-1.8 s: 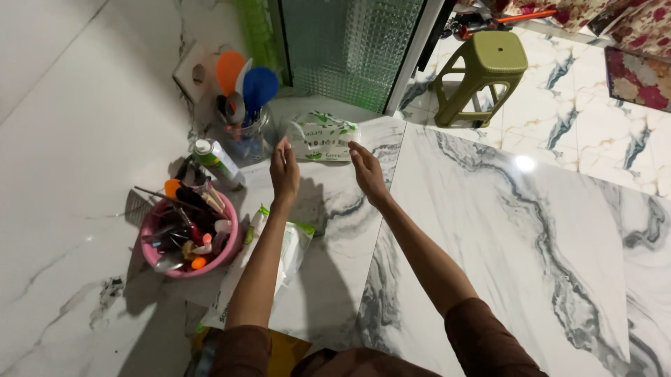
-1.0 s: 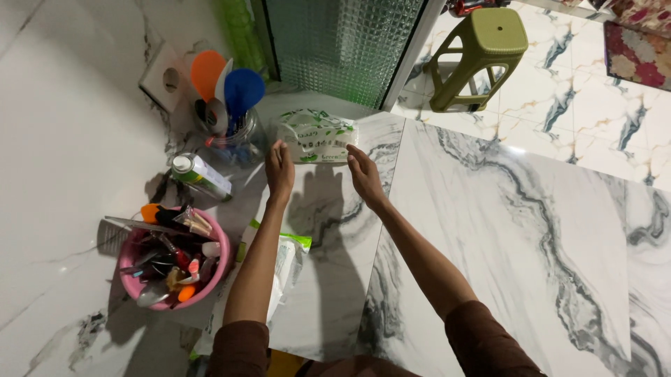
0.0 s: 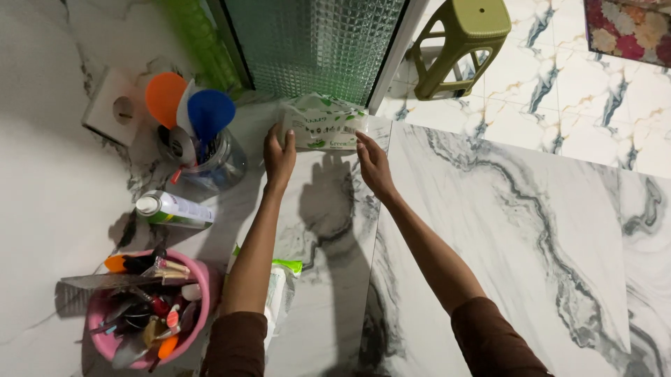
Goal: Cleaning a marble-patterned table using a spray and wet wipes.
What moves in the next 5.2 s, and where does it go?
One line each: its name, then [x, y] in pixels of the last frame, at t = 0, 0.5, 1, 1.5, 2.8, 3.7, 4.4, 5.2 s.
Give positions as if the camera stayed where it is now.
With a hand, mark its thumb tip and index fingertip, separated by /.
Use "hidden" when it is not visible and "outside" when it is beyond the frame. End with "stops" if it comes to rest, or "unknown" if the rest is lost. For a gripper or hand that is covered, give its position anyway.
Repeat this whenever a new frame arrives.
white and green leaf-print tissue pack: [323, 124] [325, 129] [324, 135] [325, 139] [311, 135] [303, 148] [303, 125] [303, 125]
white tissue sheet: hidden hidden hidden [323, 103] [320, 108] [304, 112] [391, 154] [405, 252]
left hand: [290, 131]/[279, 122] [302, 115]/[299, 107] [305, 107]/[303, 108] [309, 107]/[310, 108] [301, 90]/[297, 86] [265, 89]/[265, 69] [340, 163]/[342, 155] [374, 276]/[373, 270]
right hand: [360, 144]/[356, 131] [346, 124]/[339, 117] [338, 115]/[336, 111] [338, 109]/[333, 105] [342, 94]/[344, 95] [340, 88]/[338, 86] [435, 180]/[432, 173] [434, 285]/[433, 281]

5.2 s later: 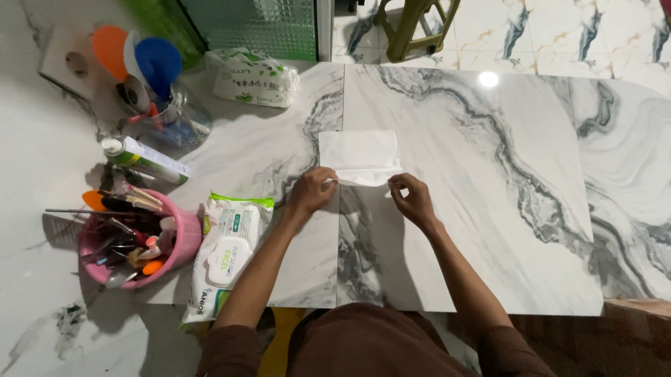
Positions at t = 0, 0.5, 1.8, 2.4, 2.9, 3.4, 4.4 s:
white tissue sheet: [360, 157] [366, 177] [359, 189] [354, 156] [356, 121] [360, 87] [362, 77]
left hand: [335, 183]/[334, 178] [339, 173]/[339, 166] [354, 200]/[341, 175] [349, 165]/[338, 142] [353, 128]/[341, 107] [357, 96]/[345, 74] [359, 82]/[348, 62]
right hand: [390, 183]/[389, 181] [395, 194]/[396, 194] [369, 198]/[370, 174] [362, 160]/[368, 138] [361, 125]/[368, 104] [362, 93]/[370, 71] [365, 82]/[372, 62]

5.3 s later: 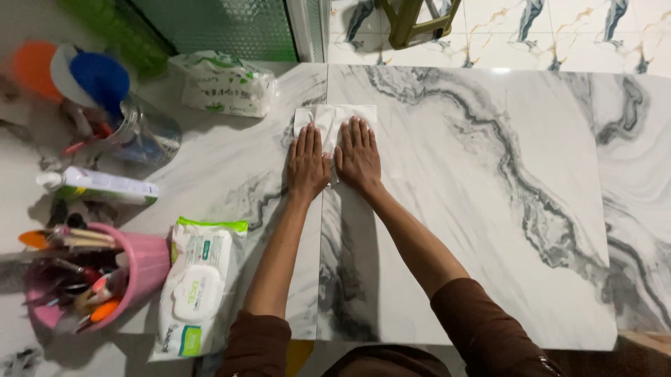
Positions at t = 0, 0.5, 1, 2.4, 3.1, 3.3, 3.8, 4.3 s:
white tissue sheet: [334, 143] [323, 200] [312, 272] [363, 301] [371, 236] [375, 217] [386, 166] [393, 131]
left hand: [327, 153]/[316, 128] [315, 212]/[303, 185] [305, 285]/[291, 256] [357, 308]/[343, 278] [368, 246]/[353, 218] [371, 226]/[357, 199] [381, 173]/[368, 149] [387, 138]/[375, 114]
right hand: [337, 147]/[346, 121] [327, 204]/[335, 176] [315, 278]/[324, 247] [370, 303]/[381, 273] [379, 240]/[387, 211] [382, 220]/[391, 191] [389, 170]/[398, 143] [397, 134]/[405, 109]

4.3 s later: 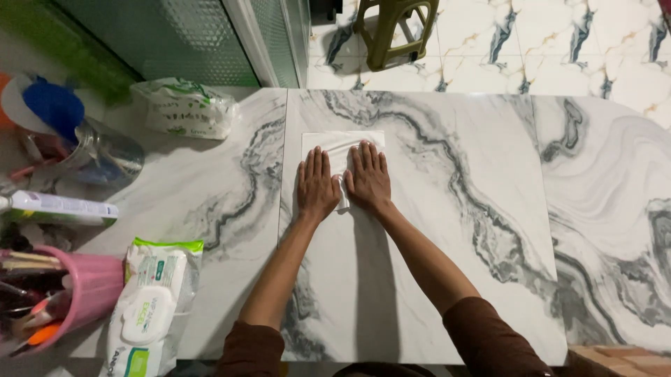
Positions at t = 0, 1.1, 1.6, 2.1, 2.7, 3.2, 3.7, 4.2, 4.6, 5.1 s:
white tissue sheet: [343, 169] [349, 124] [362, 124] [380, 138] [390, 165] [395, 182] [400, 201] [405, 234] [411, 271] [419, 325]
left hand: [336, 176]/[323, 151] [343, 130]/[331, 108] [356, 130]/[343, 107] [375, 145]/[362, 120] [384, 174]/[373, 148] [388, 191]/[376, 165] [393, 211]/[381, 184] [398, 245]/[385, 217] [404, 285]/[391, 256] [413, 340]/[398, 307]
right hand: [347, 171]/[355, 145] [353, 125]/[362, 101] [367, 125]/[375, 100] [385, 141]/[393, 116] [394, 168]/[402, 143] [398, 184]/[407, 159] [404, 203]/[412, 177] [409, 237]/[418, 210] [415, 273]/[424, 244] [423, 325]/[434, 295]

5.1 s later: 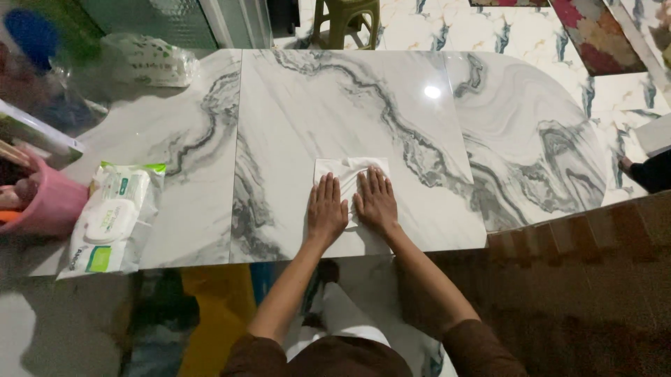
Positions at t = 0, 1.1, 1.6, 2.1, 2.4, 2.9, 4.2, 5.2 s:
white tissue sheet: [351, 192] [361, 233] [371, 206] [385, 167] [387, 149] [385, 124] [366, 69] [366, 63]
left hand: [346, 200]/[334, 177] [358, 242]/[344, 216] [369, 215]/[354, 191] [383, 172]/[368, 151] [386, 152]/[371, 134] [383, 127]/[370, 109] [365, 72]/[354, 57] [365, 66]/[354, 50]
right hand: [355, 193]/[363, 171] [367, 237]/[374, 210] [375, 209]/[382, 185] [387, 168]/[394, 145] [388, 149]/[396, 128] [386, 125]/[391, 105] [368, 74]/[373, 55] [368, 64]/[374, 46]

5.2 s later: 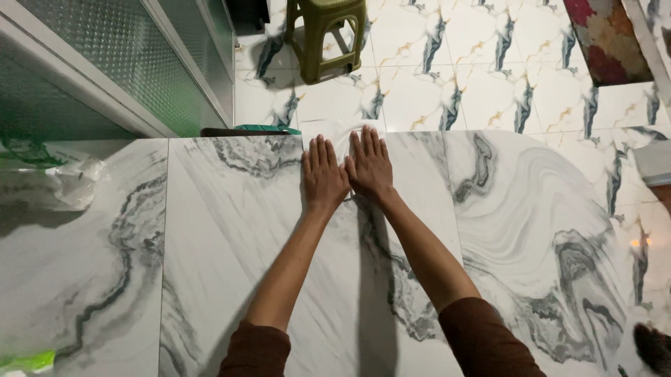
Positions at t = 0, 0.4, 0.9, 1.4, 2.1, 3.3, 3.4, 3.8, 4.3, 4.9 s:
white tissue sheet: [343, 157] [357, 167] [379, 201] [396, 231] [406, 270] [419, 376] outside outside outside outside
left hand: [342, 164]/[325, 140] [355, 175]/[338, 149] [377, 212]/[361, 185] [393, 244]/[378, 216] [405, 285]/[389, 255] outside/[403, 366] outside outside outside outside
right hand: [347, 158]/[356, 130] [360, 168]/[369, 141] [380, 201]/[391, 174] [396, 233]/[408, 204] [407, 271]/[419, 241] [420, 374]/[431, 341] outside/[433, 355] outside outside outside

